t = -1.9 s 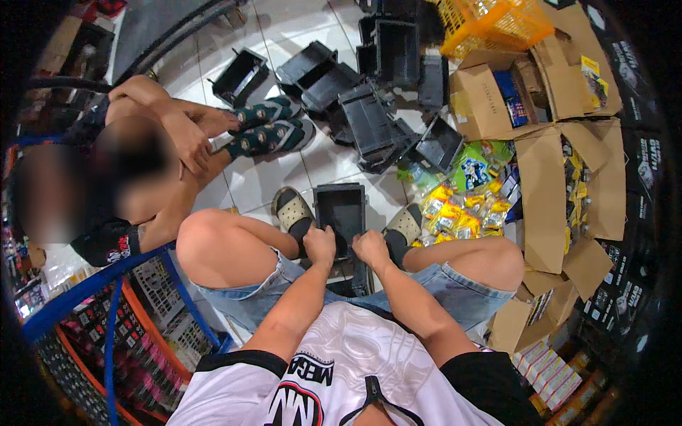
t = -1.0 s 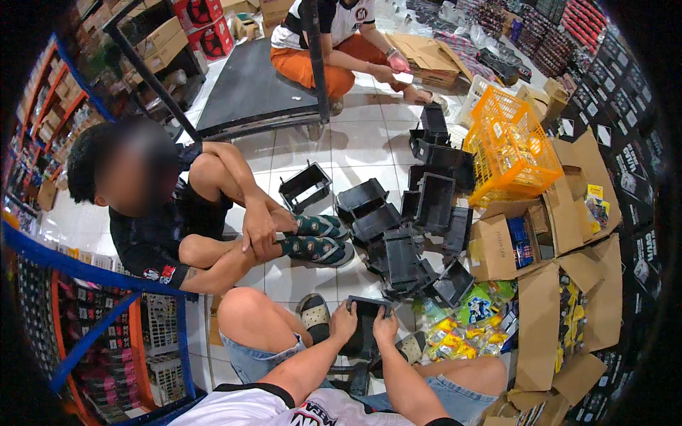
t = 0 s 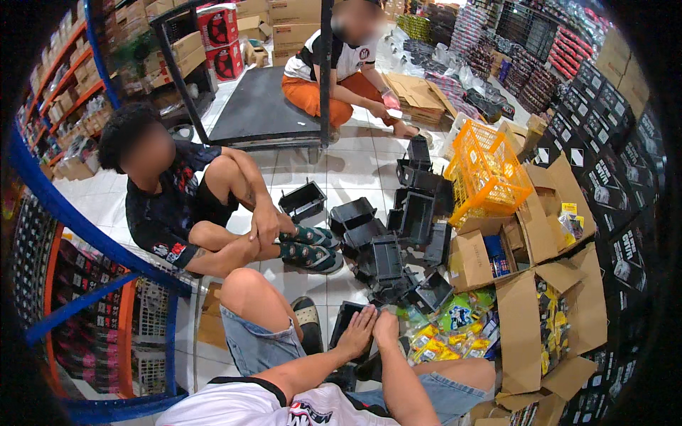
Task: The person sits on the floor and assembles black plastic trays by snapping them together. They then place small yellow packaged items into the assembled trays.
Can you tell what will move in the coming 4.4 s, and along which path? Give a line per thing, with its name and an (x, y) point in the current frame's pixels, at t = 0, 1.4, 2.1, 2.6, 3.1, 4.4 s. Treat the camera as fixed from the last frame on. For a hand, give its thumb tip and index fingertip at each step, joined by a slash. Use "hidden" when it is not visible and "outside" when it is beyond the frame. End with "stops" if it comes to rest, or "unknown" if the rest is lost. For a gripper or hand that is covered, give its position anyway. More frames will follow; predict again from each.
black plastic tray: (350, 323) (356, 332) (357, 334) (362, 337) (361, 336) (355, 334)
left hand: (368, 333)/(371, 311) (359, 350)/(372, 332) (365, 350)/(372, 335) (365, 351)/(374, 336) (357, 355)/(374, 338) (376, 357)/(378, 350)
right hand: (374, 316)/(381, 317) (378, 328)/(385, 329) (378, 332)/(384, 331) (378, 329)/(387, 332) (379, 326)/(389, 330) (350, 313)/(363, 317)

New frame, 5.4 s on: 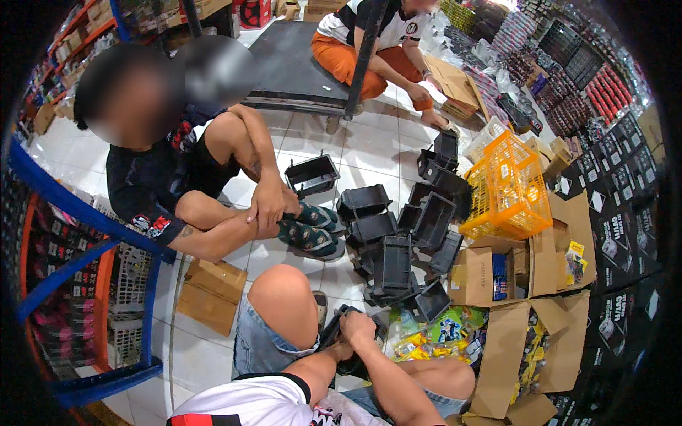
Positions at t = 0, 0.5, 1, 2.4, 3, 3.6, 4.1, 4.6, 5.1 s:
black plastic tray: (339, 328) (334, 334) (347, 346) (351, 334) (317, 308) (310, 311) (314, 306) (329, 290) (328, 284)
black plastic tray: hidden hidden hidden hidden (347, 317) (378, 310) (383, 307) (383, 303) (382, 298)
left hand: (349, 359)/(351, 350) (357, 349)/(356, 338) (344, 320)/(343, 319) (344, 316)/(340, 306) (314, 292)/(312, 289) (305, 279)/(318, 279) (306, 276)/(325, 277) (309, 286)/(324, 295) (301, 270)/(313, 262)
right hand: (341, 317)/(350, 322) (339, 314)/(348, 317) (344, 314)/(352, 315) (403, 297)/(401, 286) (389, 293)/(386, 297) (401, 279)/(391, 273) (400, 281)/(390, 274) (413, 281)/(401, 278) (401, 291)/(393, 296)

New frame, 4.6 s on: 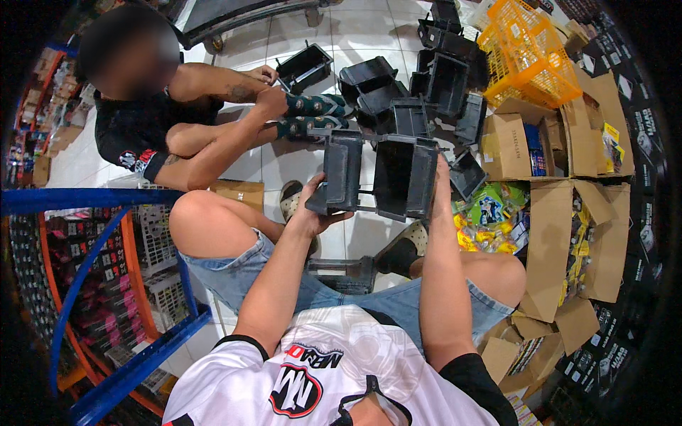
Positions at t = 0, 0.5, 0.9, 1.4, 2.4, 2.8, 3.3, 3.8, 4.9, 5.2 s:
black plastic tray: (341, 173) (340, 168) (341, 188) (336, 191) (338, 196) (309, 178) (316, 179) (341, 192) (348, 219) (348, 219)
black plastic tray: (405, 178) (405, 172) (404, 186) (397, 188) (393, 195) (341, 182) (349, 185) hidden hidden hidden
black plastic tray: (410, 117) (410, 117) (410, 117) (410, 117) (410, 117) (410, 117) (410, 117) (409, 121) (371, 277) (343, 212)
small black plastic pegs: hidden hidden hidden hidden hidden (410, 189) (417, 173) (424, 156) (430, 206) (475, 209)
left hand: (319, 175)/(339, 181) (302, 157)/(319, 147) (301, 158)/(334, 168) (295, 156)/(331, 167) (324, 161)/(332, 173) (335, 174)/(326, 176) (332, 172)/(321, 171) (363, 210)/(365, 195) (385, 223)/(372, 184) (369, 192)/(355, 124)
right hand: (434, 147)/(420, 145) (427, 164)/(418, 171) (422, 163)/(419, 182) (412, 172)/(415, 191) (402, 189)/(406, 203) (404, 182)/(405, 196) (400, 201)/(401, 206) (427, 144)/(427, 154) (396, 201)/(404, 201) (475, 190)/(467, 183)

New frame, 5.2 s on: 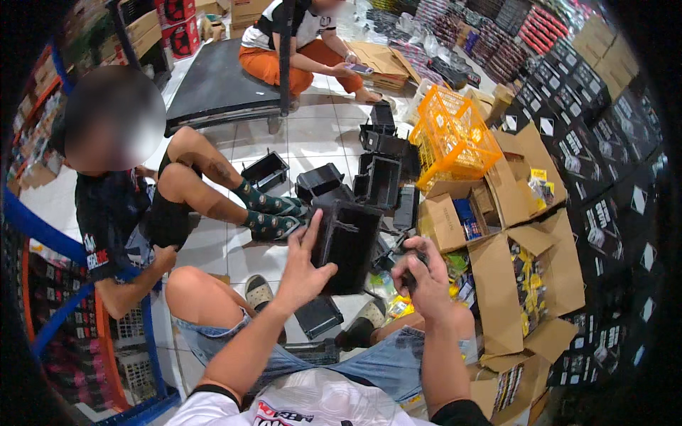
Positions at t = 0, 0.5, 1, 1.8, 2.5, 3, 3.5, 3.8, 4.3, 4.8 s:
black plastic tray: (345, 247) (339, 333) (318, 387) (331, 326) (318, 340) (301, 334) (291, 356) (288, 367) (286, 287) (284, 220)
small black plastic pegs: (411, 266) (368, 345) (357, 370) (383, 340) (325, 374) (390, 326) (322, 351) (320, 367) (377, 296) (371, 294)
left hand: (331, 273)/(319, 222) (337, 368)/(345, 327) (338, 374)/(350, 349) (309, 352)/(315, 332) (323, 383)/(321, 353) (285, 363)/(291, 343) (311, 385)/(304, 347) (308, 377)/(303, 351) (272, 259)/(254, 249) (270, 177)/(256, 181)
right hand: (409, 253)/(403, 251) (354, 346)/(351, 350) (341, 376)/(351, 374) (367, 343)/(366, 345) (326, 383)/(334, 374) (374, 330)/(369, 323) (310, 361)/(313, 360) (311, 374)/(320, 374) (385, 275)/(373, 282) (377, 276)/(376, 281)

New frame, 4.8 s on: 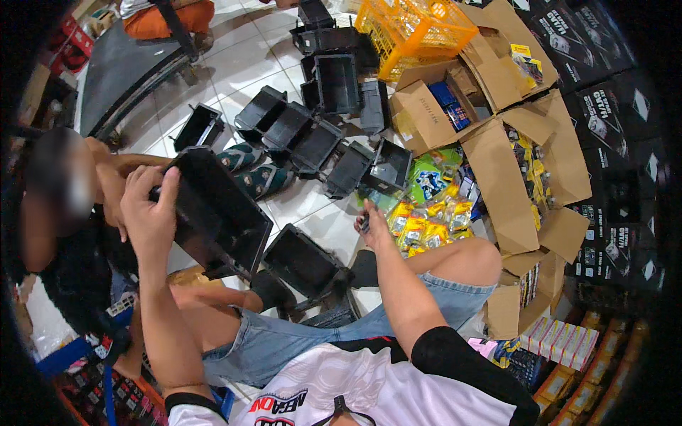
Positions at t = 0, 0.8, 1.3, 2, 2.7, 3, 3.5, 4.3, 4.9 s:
black plastic tray: (302, 261) (302, 261) (302, 261) (296, 266) (343, 304) (337, 335) (349, 342) (348, 378) (352, 372)
black plastic tray: hidden hidden hidden hidden (282, 300) (287, 319) (296, 290) (302, 328) (293, 310)
black plastic tray: (218, 213) (222, 190) (315, 212) (307, 229) stops
left hand: (173, 173)/(162, 186) (191, 153)/(181, 166) (290, 218)/(272, 172) (279, 222)/(269, 187) (302, 260)/(312, 246) (317, 286)/(319, 272) (339, 317)/(332, 305) (338, 369)/(342, 338) (331, 365)/(334, 338)
right hand: (365, 200)/(366, 204) (310, 202)/(303, 203) (356, 210)/(356, 194) (315, 253)/(318, 234) (375, 251)/(362, 244) (381, 267)/(356, 258) (374, 348)/(350, 299) (364, 359)/(335, 341) (347, 323)/(343, 304)

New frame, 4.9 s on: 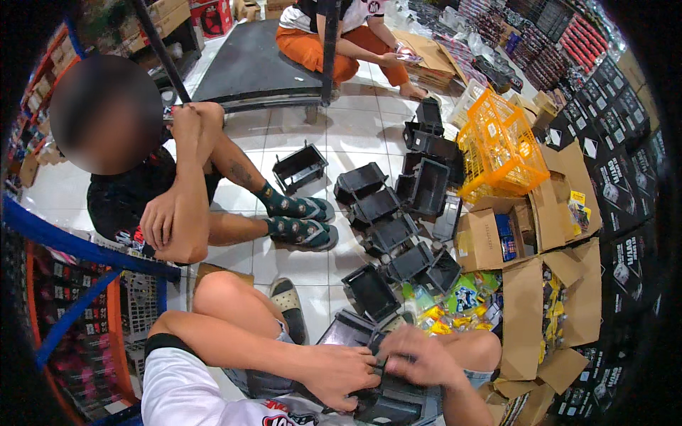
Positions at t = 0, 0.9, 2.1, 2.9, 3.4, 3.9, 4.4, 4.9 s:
black plastic tray: (403, 394) (451, 358) (350, 377) (421, 315) (490, 339) (518, 275) (520, 281) (493, 268)
black plastic tray: (343, 346) (357, 308) (333, 334) (336, 291) (341, 307) (347, 304) (350, 299) (382, 273)
left hand: (351, 402)/(363, 382) (359, 343)/(378, 324) (358, 369)/(352, 360) (361, 310)/(351, 303) (358, 319)/(340, 308) (374, 313)/(361, 302) (378, 294)/(360, 289) (374, 261)/(362, 253)
right hand: (386, 370)/(386, 356) (406, 286)/(410, 278) (396, 385)/(381, 356) (495, 278)/(470, 274) (553, 276)/(528, 281) (529, 256)/(507, 252) (523, 254)/(501, 249) (519, 256)/(498, 250)

